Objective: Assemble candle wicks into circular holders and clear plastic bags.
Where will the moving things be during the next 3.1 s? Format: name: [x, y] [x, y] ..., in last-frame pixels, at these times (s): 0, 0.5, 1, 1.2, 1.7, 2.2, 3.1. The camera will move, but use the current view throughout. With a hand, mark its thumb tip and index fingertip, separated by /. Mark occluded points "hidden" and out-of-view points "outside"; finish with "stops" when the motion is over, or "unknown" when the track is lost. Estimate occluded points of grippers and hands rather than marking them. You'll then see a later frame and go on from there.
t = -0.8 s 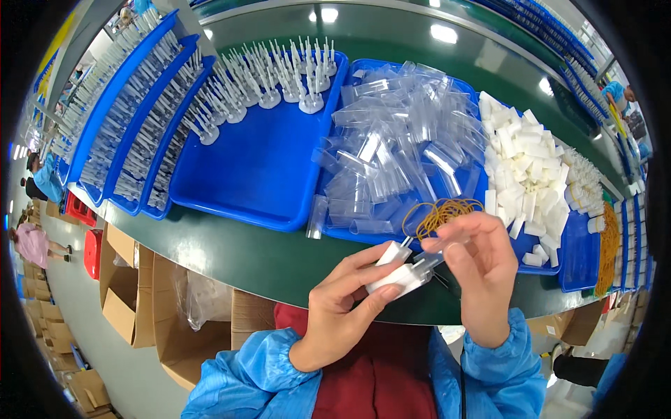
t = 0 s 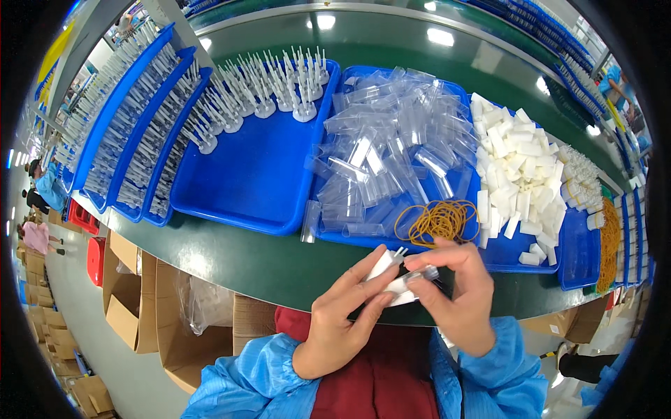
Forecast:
circular wick holder with white pieces: [396, 281] [405, 272] [381, 288] [339, 278] [362, 276] [369, 274] [375, 282]
clear plastic sleeve: [413, 280] [418, 268] [389, 289] hidden hidden hidden hidden
clear plastic sleeve: hidden hidden hidden hidden [413, 229] [411, 266] [406, 276]
left hand: [391, 297]/[395, 268] [413, 329]/[405, 260] [375, 310]/[374, 277] [333, 300]/[329, 269] [359, 298]/[359, 270] [367, 292]/[369, 266] [375, 295]/[375, 273]
right hand: [409, 283]/[425, 261] [396, 293]/[430, 232] [377, 317]/[381, 261] [375, 256]/[373, 215] [416, 228]/[424, 190] [409, 270]/[421, 239] [405, 278]/[420, 253]

